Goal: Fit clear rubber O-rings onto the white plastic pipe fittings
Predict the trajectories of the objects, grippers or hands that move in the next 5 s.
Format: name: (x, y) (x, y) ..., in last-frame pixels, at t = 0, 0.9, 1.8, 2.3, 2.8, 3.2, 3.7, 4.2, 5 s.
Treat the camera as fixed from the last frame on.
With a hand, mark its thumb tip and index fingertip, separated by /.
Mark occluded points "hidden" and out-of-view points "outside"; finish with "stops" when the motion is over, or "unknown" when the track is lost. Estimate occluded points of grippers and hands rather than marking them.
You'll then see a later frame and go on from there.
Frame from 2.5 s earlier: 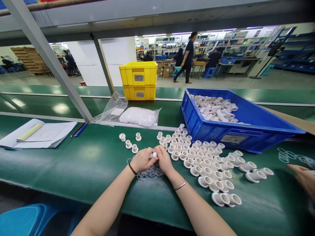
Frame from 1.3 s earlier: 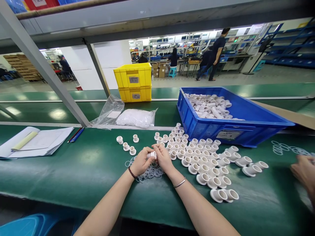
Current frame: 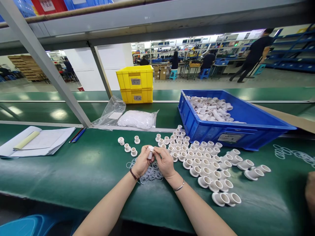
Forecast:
white plastic pipe fitting: (150, 153) (159, 151) hidden hidden hidden hidden hidden hidden hidden
white plastic pipe fitting: (134, 151) (134, 154) (138, 142) (143, 146) (147, 152) (151, 155) (152, 158) stops
left hand: (149, 148)/(151, 148) (133, 141)/(133, 138) (136, 143)/(138, 137) (143, 145)/(145, 140) (150, 154)/(150, 149) (155, 156)/(154, 152) (156, 159)/(156, 157) (156, 163)/(157, 155) (156, 160)/(155, 153)
right hand: (156, 153)/(153, 150) (158, 152)/(157, 149) (158, 162)/(151, 161) (153, 162)/(153, 162) (156, 154)/(154, 153) (157, 153)/(155, 152) (156, 154)/(154, 152) (160, 151)/(156, 150) (158, 151)/(153, 152)

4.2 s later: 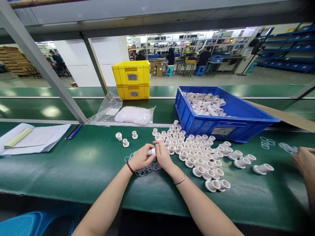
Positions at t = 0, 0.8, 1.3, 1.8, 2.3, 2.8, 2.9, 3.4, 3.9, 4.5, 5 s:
white plastic pipe fitting: (152, 152) (151, 151) (152, 150) (152, 150) (146, 143) (145, 144) (149, 144) (155, 141) stops
white plastic pipe fitting: (125, 142) (125, 142) (125, 142) (125, 142) (125, 142) (125, 142) (125, 142) (125, 142) (127, 142) (142, 142) (148, 148)
left hand: (154, 156)/(155, 149) (153, 153)/(153, 147) (153, 152)/(153, 146) (154, 152)/(153, 147) (146, 142)/(146, 139) (145, 147)/(145, 136) (145, 147)/(144, 135) (140, 141)/(141, 134) (129, 143)/(128, 139) (145, 145)/(142, 137) (152, 149)/(151, 143)
right hand: (157, 145)/(154, 143) (155, 144)/(151, 146) (157, 144)/(154, 147) (156, 143)/(154, 147) (161, 142)/(158, 141) (162, 143)/(161, 141) (159, 144)/(157, 143) (150, 151)/(147, 144) (145, 159)/(142, 155) (151, 152)/(147, 150) (155, 148)/(153, 145)

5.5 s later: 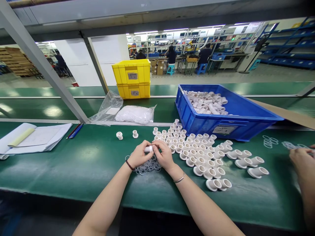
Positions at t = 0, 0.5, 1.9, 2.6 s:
white plastic pipe fitting: (149, 149) (150, 150) (148, 145) (146, 142)
left hand: (152, 152)/(151, 148) (154, 154)/(153, 146) (149, 143)/(149, 144) (149, 144)/(148, 139)
right hand: (155, 147)/(152, 145) (155, 144)/(156, 143) (153, 146)/(151, 145) (162, 141)/(163, 139)

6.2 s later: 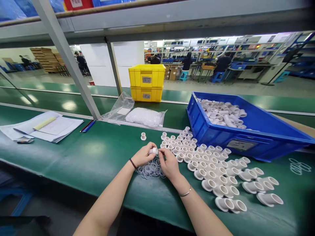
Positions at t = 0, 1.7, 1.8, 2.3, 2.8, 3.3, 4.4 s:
white plastic pipe fitting: (154, 151) (162, 148) (161, 149) (160, 145) (181, 160) (179, 160) hidden
white plastic pipe fitting: (143, 136) (143, 136) (143, 136) (143, 136) (143, 136) (142, 135) (149, 143)
right hand: (161, 153)/(158, 151) (163, 148)/(160, 148) (163, 147)/(161, 147) (163, 151)/(163, 148) (181, 158)/(184, 151) (182, 164)/(182, 162) (150, 158)/(148, 158)

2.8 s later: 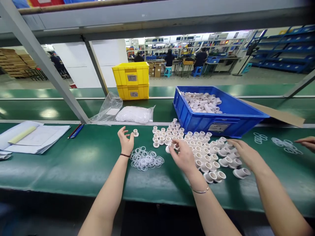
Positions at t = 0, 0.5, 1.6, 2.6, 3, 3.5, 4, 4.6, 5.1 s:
white plastic pipe fitting: (135, 132) (134, 133) (141, 139) (146, 144) (149, 148) (149, 149) (150, 146) stops
clear rubber O-ring: hidden hidden (142, 151) (150, 142) hidden hidden hidden hidden hidden
left hand: (133, 134)/(127, 128) (134, 136)/(136, 133) (140, 134)/(143, 134) (150, 145)/(149, 140) (153, 150)/(153, 146) (153, 151)/(155, 146) (153, 147)/(153, 142) (154, 147)/(153, 142) (152, 144)/(152, 142)
right hand: (171, 146)/(172, 140) (173, 152)/(172, 150) (144, 152)/(142, 153) (153, 142)/(152, 139) (155, 142)/(150, 145) (156, 141)/(152, 141) (156, 141)/(151, 142) (157, 141)/(153, 143) (157, 140)/(154, 144)

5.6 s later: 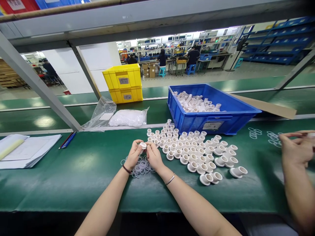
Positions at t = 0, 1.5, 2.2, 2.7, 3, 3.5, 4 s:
white plastic pipe fitting: (143, 146) (153, 153) hidden hidden hidden hidden hidden
left hand: (141, 145)/(142, 143) (129, 142)/(129, 139) (128, 144)/(129, 141) (125, 144)/(126, 143) (120, 151)/(119, 150) unknown
right hand: (148, 145)/(144, 145) (154, 154)/(152, 149) (154, 166)/(152, 162) (177, 203)/(172, 199) (179, 208)/(178, 203) (182, 212)/(186, 207) (181, 213)/(186, 209)

